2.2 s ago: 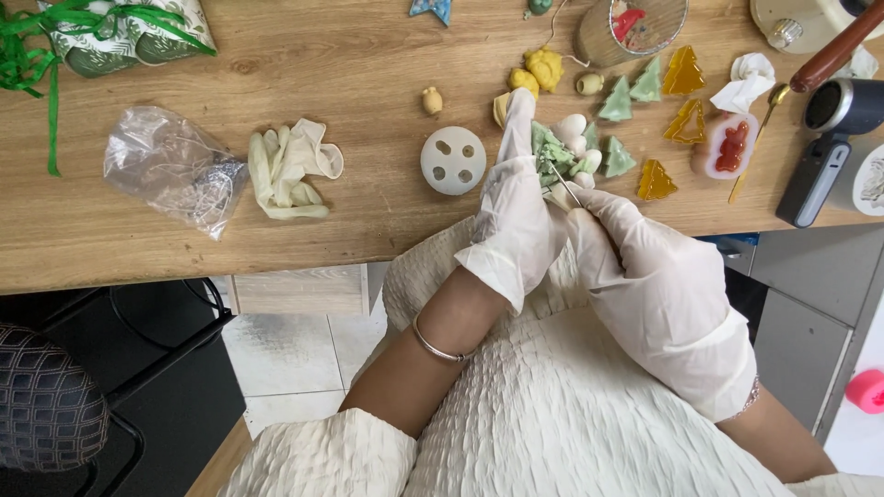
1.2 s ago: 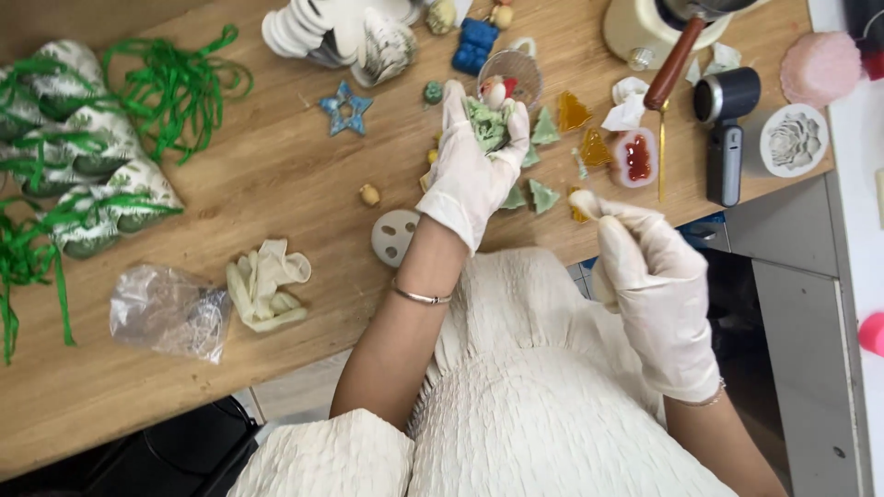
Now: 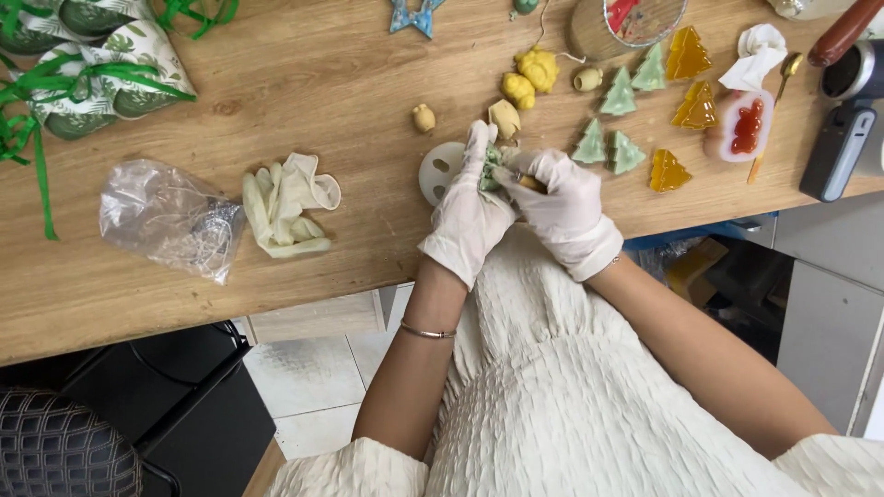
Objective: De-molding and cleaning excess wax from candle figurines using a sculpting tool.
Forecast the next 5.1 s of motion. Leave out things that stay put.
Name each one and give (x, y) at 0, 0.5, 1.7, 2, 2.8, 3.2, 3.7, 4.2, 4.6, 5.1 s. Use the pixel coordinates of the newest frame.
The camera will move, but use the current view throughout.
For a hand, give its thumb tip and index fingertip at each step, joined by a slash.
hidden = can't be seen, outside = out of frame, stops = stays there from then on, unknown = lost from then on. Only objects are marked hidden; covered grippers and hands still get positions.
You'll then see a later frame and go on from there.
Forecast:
textured green wax tree figurine: (492, 168) (515, 153) (541, 163) (538, 158) (526, 149) (522, 148) (523, 147) (521, 149) (522, 152) (530, 161)
wooden-handled sculpting tool: (526, 181) (577, 187) (562, 228) (545, 214) (539, 201) (546, 189) (557, 201) (572, 197) (572, 193) hidden
left hand: (473, 133)/(497, 120) (488, 129)/(517, 117) (505, 122)/(570, 135) (499, 117)/(567, 135) (495, 116)/(546, 117) (488, 115)/(536, 109) (481, 105)/(541, 111) (497, 122)/(532, 110) (478, 114)/(539, 118) (533, 155)/(536, 140)
right hand: (503, 170)/(512, 159) (585, 201)/(578, 168) (573, 234)/(559, 203) (561, 243)/(553, 194) (535, 218)/(540, 184) (542, 209)/(551, 172) (560, 215)/(562, 186) (567, 212)/(569, 182) (576, 204)/(572, 175) (580, 215)/(571, 164)

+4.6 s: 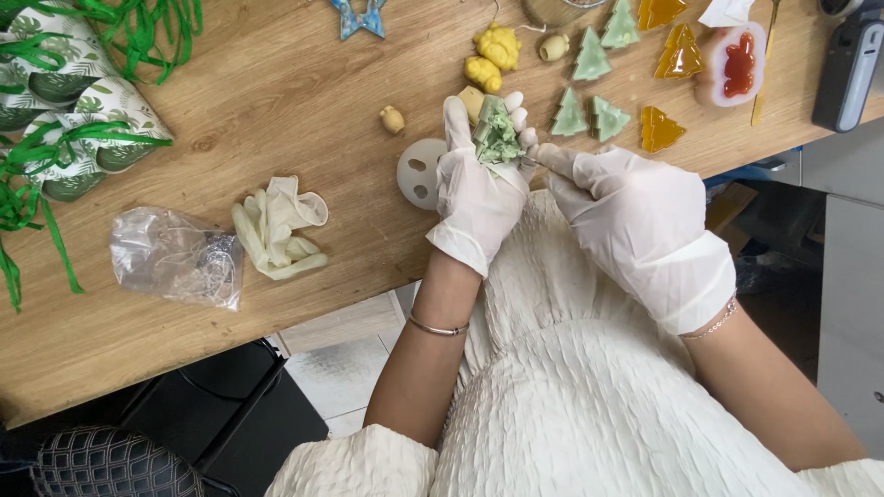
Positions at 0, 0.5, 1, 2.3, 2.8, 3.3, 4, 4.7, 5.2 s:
textured green wax tree figurine: (497, 134) (509, 141) (505, 165) (455, 145) (440, 146) (441, 143) (443, 145) (471, 136) (535, 139)
wooden-handled sculpting tool: (544, 168) hidden hidden (550, 193) (563, 176) (559, 166) (558, 162) (577, 161) (620, 180)
left hand: (445, 103)/(509, 96) (509, 134)/(511, 118) (496, 139)/(508, 143) (440, 120)/(468, 120) (428, 120)/(454, 117) (429, 119)/(455, 115) (432, 119)/(459, 117) (465, 106)/(491, 107) (521, 105)/(551, 111)
right hand: (550, 179)/(541, 150) (563, 188)/(545, 137) (553, 207)/(545, 169) (561, 219)/(556, 195) (558, 199)/(557, 161) (558, 188)/(562, 147) (555, 184)/(557, 147) (585, 176)/(587, 133) (628, 142)/(618, 108)

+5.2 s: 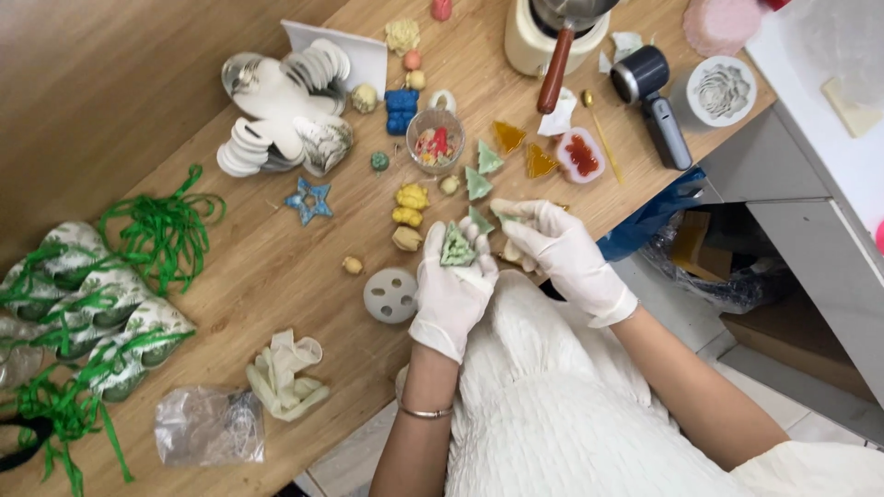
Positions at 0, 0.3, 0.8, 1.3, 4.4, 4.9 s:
textured green wax tree figurine: (456, 247) (461, 243) (456, 258) (427, 250) hidden (333, 212)
left hand: (435, 228)/(459, 225) (439, 228)/(474, 217) (437, 235)/(476, 222) (400, 241)/(434, 223) unknown
right hand: (508, 230)/(495, 210) (515, 237)/(502, 214) (467, 284)/(458, 223) (477, 268)/(466, 217) outside outside

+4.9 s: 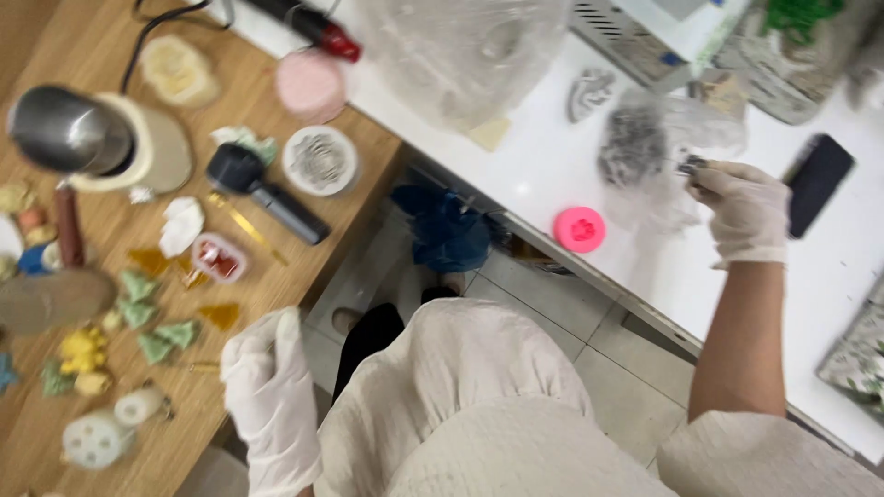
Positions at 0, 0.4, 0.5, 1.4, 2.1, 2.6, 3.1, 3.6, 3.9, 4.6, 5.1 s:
bunch of wicks with metal tabs: (691, 168) (580, 145) (536, 136) (235, 216) (237, 233) stops
left hand: (293, 323)/(288, 320) (256, 326)/(255, 321) (214, 343)/(218, 339) (126, 406)/(135, 402) (171, 402)/(169, 392) (180, 410)/(177, 398) (191, 439)/(178, 426) (202, 440)/(186, 426) (202, 442)/(186, 428) (203, 440)/(186, 423) (196, 426)/(186, 416)

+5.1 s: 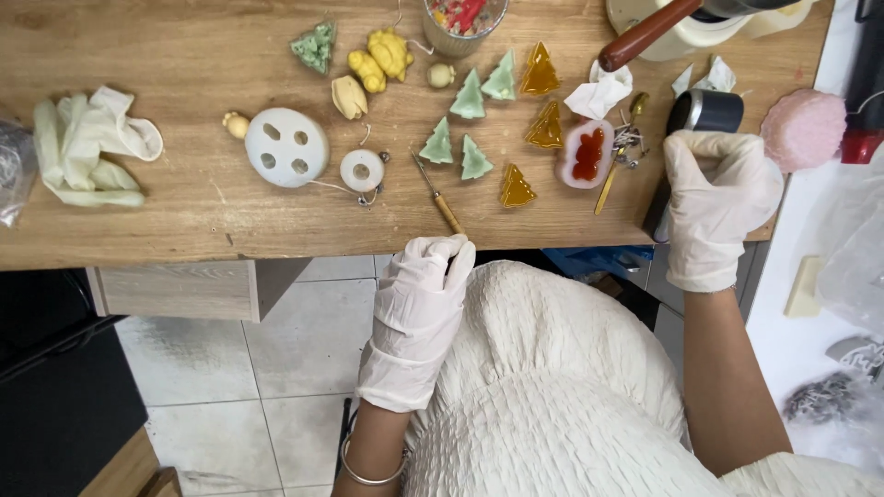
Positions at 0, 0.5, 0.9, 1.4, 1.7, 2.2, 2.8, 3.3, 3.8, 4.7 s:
single wick with metal tab: hidden hidden hidden hidden (649, 161) (586, 214) (581, 221) (558, 105) (532, 86) hidden
left hand: (462, 262)/(464, 244) (722, 312)/(697, 293) (764, 325)/(725, 321) (520, 294)/(536, 270) (529, 293)/(547, 256) (570, 208)/(581, 208) (571, 218)/(573, 218) (492, 216)/(496, 203) (432, 254)/(445, 243) (454, 254)/(461, 241)
right hand: (669, 146)/(693, 149) (775, 197)/(701, 151) (790, 199)/(763, 149) (625, 171)/(622, 162) (666, 160)/(652, 156) (605, 212)/(600, 213) (599, 225)/(595, 212) (577, 105)/(585, 92) (555, 93)/(544, 85) (575, 99)/(576, 75)

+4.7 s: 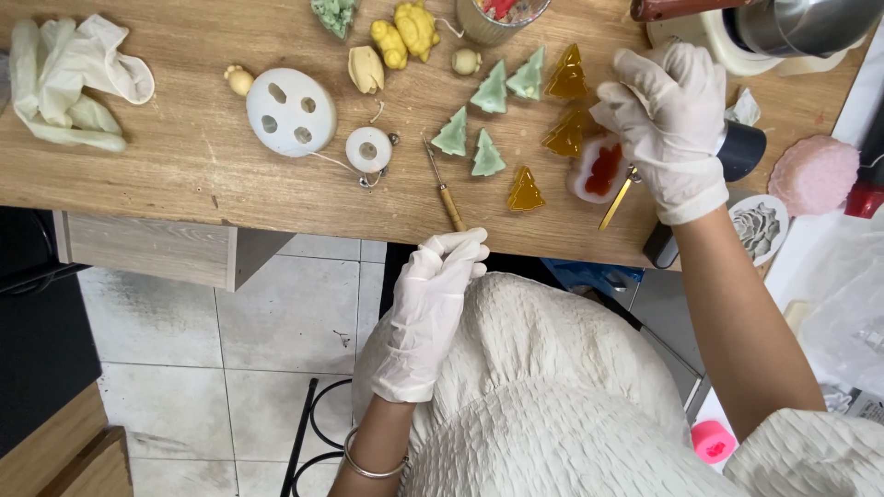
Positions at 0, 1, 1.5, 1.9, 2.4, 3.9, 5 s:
small metal wick tab: hidden hidden hidden hidden (566, 165) (537, 322) (536, 302)
left hand: (472, 247)/(479, 234) (674, 177)/(657, 163) (634, 120)/(635, 119) (703, 137)/(689, 126) (561, 172)/(567, 138) (528, 333)/(549, 315) (522, 297)/(559, 287)
right hand: (617, 103)/(624, 77) (707, 227)/(706, 213) (746, 254)/(741, 245) (739, 254)/(732, 245) (619, 314)/(619, 302) (541, 336)/(558, 296) (536, 314)/(553, 272)

